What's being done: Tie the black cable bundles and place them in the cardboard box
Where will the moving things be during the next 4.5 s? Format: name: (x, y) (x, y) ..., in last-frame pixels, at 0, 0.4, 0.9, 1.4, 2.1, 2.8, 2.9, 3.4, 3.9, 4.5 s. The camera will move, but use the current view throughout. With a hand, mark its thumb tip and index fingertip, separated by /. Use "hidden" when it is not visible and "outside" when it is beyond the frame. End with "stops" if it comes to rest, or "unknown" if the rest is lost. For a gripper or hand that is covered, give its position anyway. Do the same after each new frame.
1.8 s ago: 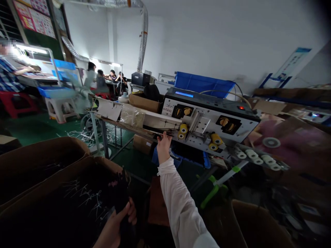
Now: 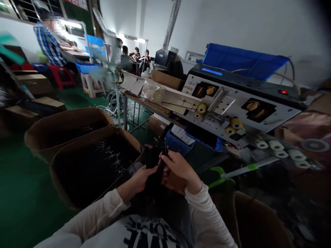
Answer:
black cable bundle: (154, 169) (153, 172) (155, 171) (147, 171) (142, 156) (159, 156) (161, 146) (184, 112) (198, 115) (204, 125)
left hand: (160, 167)/(162, 168) (160, 173)/(161, 175) (160, 175)/(162, 174) (154, 172)/(156, 173) (149, 157)/(151, 157) (166, 157)/(166, 157) (169, 146)/(168, 145) (197, 97)/(199, 97) (214, 95)/(217, 95) (227, 99)/(229, 99)
right hand: (161, 156)/(158, 158) (160, 156)/(159, 147) (161, 156)/(160, 143) (181, 118)/(182, 116) (167, 136)/(164, 137) (170, 141)/(169, 137) (179, 139)/(178, 133) (173, 132)/(185, 115) (166, 150)/(168, 146) (175, 162)/(174, 161)

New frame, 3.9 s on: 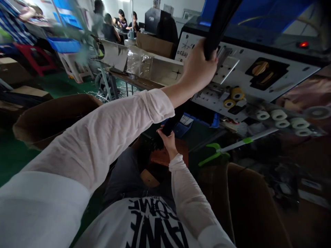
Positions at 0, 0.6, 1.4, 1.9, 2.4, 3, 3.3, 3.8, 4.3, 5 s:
black cable bundle: (191, 86) (199, 98) (151, 104) (133, 126) (151, 166) (170, 146) (168, 143) (168, 122) (196, 96) (196, 99)
left hand: (211, 52)/(214, 51) (228, 55)/(230, 52) (171, 93)/(169, 91) (135, 110)/(134, 112) (114, 145)/(113, 147) (178, 149)/(176, 151) (177, 149)/(172, 152) (184, 108)/(180, 114) (226, 53)/(225, 59) (220, 80)/(218, 82)
right hand: (159, 130)/(162, 127) (170, 142)/(170, 141) (179, 146)/(179, 145) (178, 149)/(176, 145) (188, 156)/(187, 158) (182, 137)/(181, 118) (173, 137)/(183, 119) (151, 143)/(157, 133) (160, 139)/(161, 139) (174, 145)/(174, 144)

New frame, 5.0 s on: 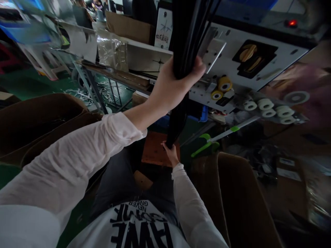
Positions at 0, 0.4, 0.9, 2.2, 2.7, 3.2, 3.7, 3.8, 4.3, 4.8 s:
black cable bundle: (181, 93) (157, 100) (130, 111) (137, 171) (145, 144) (150, 105) (181, 93) (185, 94) (184, 94) (162, 100)
left hand: (204, 69)/(201, 71) (167, 78)/(166, 80) (143, 94)/(139, 97) (150, 167)/(151, 153) (157, 139)/(157, 140) (171, 69)/(168, 77) (206, 34)/(200, 44) (209, 38)/(207, 46) (204, 60)/(205, 64) (176, 77)/(178, 82)
right hand: (164, 143)/(164, 143) (168, 142)/(165, 143) (169, 145)/(169, 143) (169, 158)/(169, 160) (163, 127)/(163, 107) (128, 136)/(132, 132) (152, 140)/(152, 141) (154, 141)/(155, 142) (167, 141)/(167, 144) (170, 144)/(169, 147)

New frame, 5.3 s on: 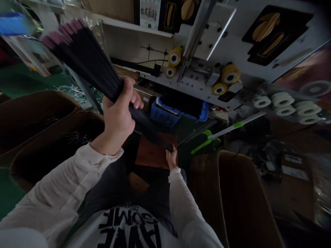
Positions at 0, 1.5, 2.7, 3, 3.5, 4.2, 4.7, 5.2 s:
black cable bundle: (129, 105) (134, 180) (122, 169) (123, 172) (113, 169) (106, 159) (109, 162) (106, 164)
left hand: (135, 79)/(134, 88) (144, 177)/(147, 158) (130, 177)/(137, 173) (130, 181)/(138, 177) (121, 172)/(134, 161) (117, 153)/(121, 151) (121, 158)/(125, 161) (119, 163)/(120, 162)

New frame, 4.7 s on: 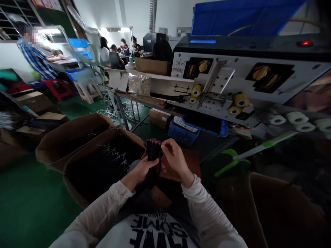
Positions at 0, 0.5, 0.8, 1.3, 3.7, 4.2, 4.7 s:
black cable bundle: (152, 162) (150, 163) (152, 164) (91, 134) hidden hidden (164, 167)
white twist tie: hidden hidden hidden hidden (166, 2) (168, 97) (170, 172)
left hand: (160, 160)/(161, 163) (159, 163)/(157, 164) (160, 170)/(156, 172) (109, 159)/(116, 152) unknown
right hand: (163, 146)/(162, 147) (162, 147)/(161, 142) (153, 165)/(144, 151) (60, 93)/(71, 111) (164, 8)/outside unknown

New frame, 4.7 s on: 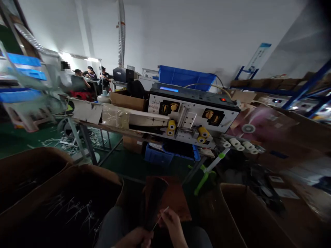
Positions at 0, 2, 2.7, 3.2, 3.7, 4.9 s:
black cable bundle: (152, 210) (157, 224) (157, 218) (154, 221) stops
white twist tie: (160, 218) hidden (151, 212) (158, 218) (163, 226) (156, 231)
left hand: (157, 235)/(156, 241) outside (148, 231)/(153, 214) (152, 236)/(151, 237) (150, 236)/(151, 236) (149, 240)/(153, 232)
right hand: (161, 213)/(159, 214) (153, 237)/(150, 240) (152, 229)/(151, 233) (153, 231)/(154, 233) (154, 234)/(154, 237) (155, 237)/(156, 238)

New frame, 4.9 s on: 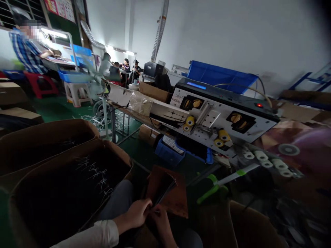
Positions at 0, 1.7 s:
black cable bundle: (155, 201) (127, 218)
white twist tie: (152, 209) (138, 210)
left hand: (145, 212)/(150, 209) (109, 247)/(112, 243)
right hand: (151, 212)/(151, 214) (151, 189)/(150, 190)

